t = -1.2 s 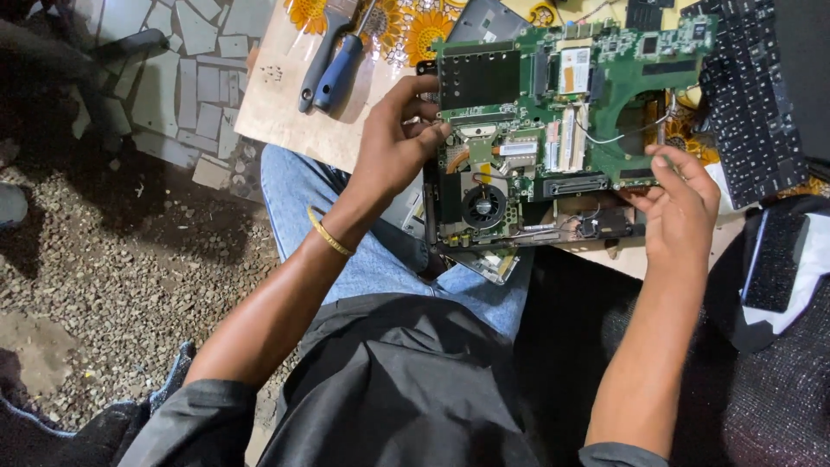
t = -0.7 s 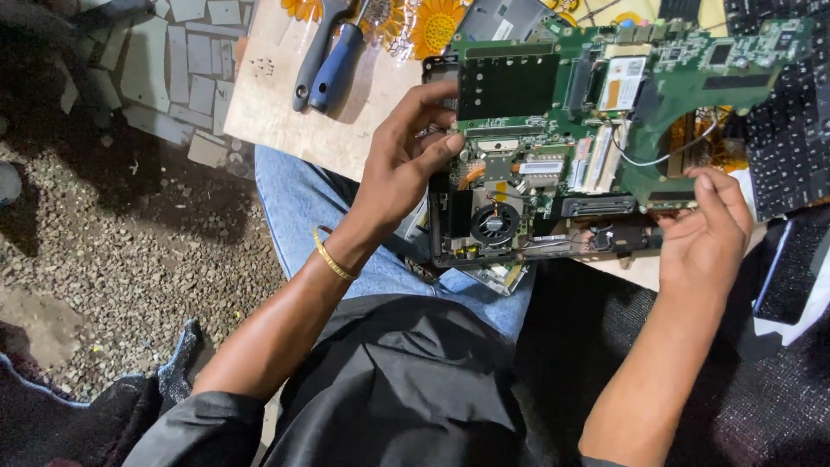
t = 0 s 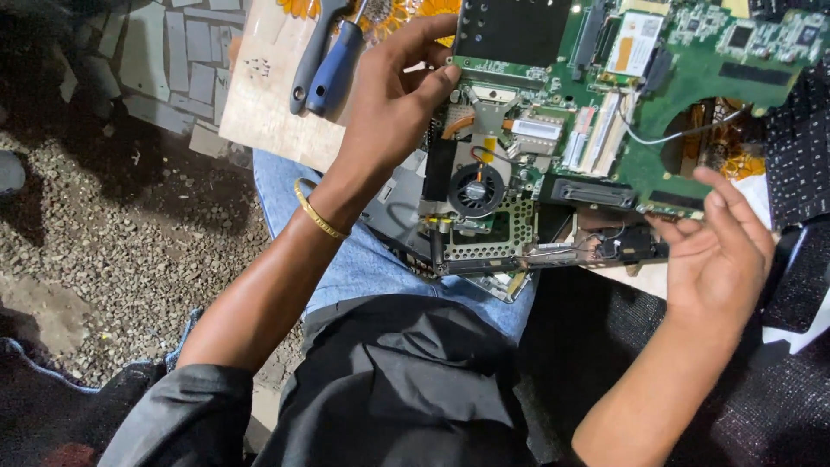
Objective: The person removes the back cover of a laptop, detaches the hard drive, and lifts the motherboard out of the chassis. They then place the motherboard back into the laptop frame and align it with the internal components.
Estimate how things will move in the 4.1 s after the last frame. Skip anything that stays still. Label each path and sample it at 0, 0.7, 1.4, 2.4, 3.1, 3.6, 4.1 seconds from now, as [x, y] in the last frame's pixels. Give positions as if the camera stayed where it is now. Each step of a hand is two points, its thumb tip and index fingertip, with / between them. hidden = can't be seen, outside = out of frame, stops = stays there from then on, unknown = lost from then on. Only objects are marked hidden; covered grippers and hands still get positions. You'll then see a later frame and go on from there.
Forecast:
green laptop motherboard with fan: [590, 110] [593, 143] [593, 137] [567, 136] [557, 132] [555, 136] [554, 138]
left hand: [450, 67]/[461, 18] [463, 146]/[462, 111] [489, 131]/[483, 84] [435, 152]/[440, 100] [423, 166]/[443, 133] [446, 183]/[445, 148] [459, 183]/[453, 159]
right hand: [707, 201]/[700, 172] [727, 227]/[742, 190] [697, 225]/[719, 203] [673, 207]/[706, 184] [668, 198]/[700, 175] stops

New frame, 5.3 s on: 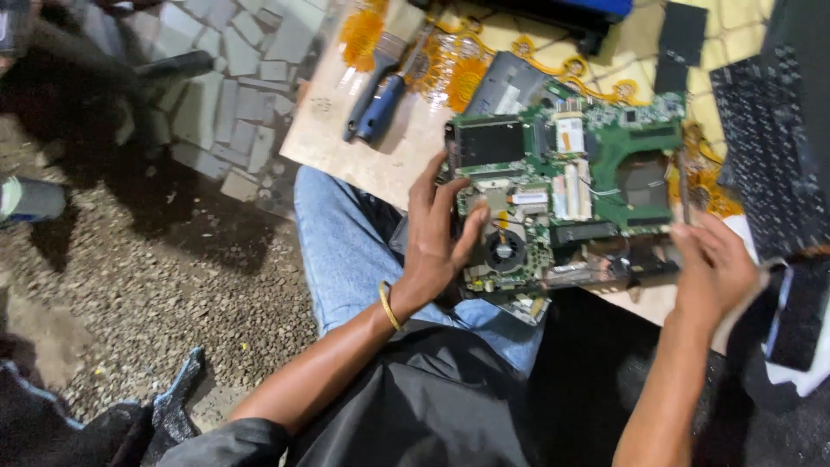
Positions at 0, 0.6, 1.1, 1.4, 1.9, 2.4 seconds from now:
left hand: [487, 211]/[469, 182] [398, 251]/[393, 241] [391, 235]/[386, 223] [382, 219]/[380, 213] [476, 109]/[463, 91] [482, 103]/[471, 100]
right hand: [673, 229]/[700, 214] [660, 281]/[684, 271] [646, 285]/[680, 276] [648, 284]/[677, 277] [632, 285]/[651, 266] [568, 269]/[568, 243]

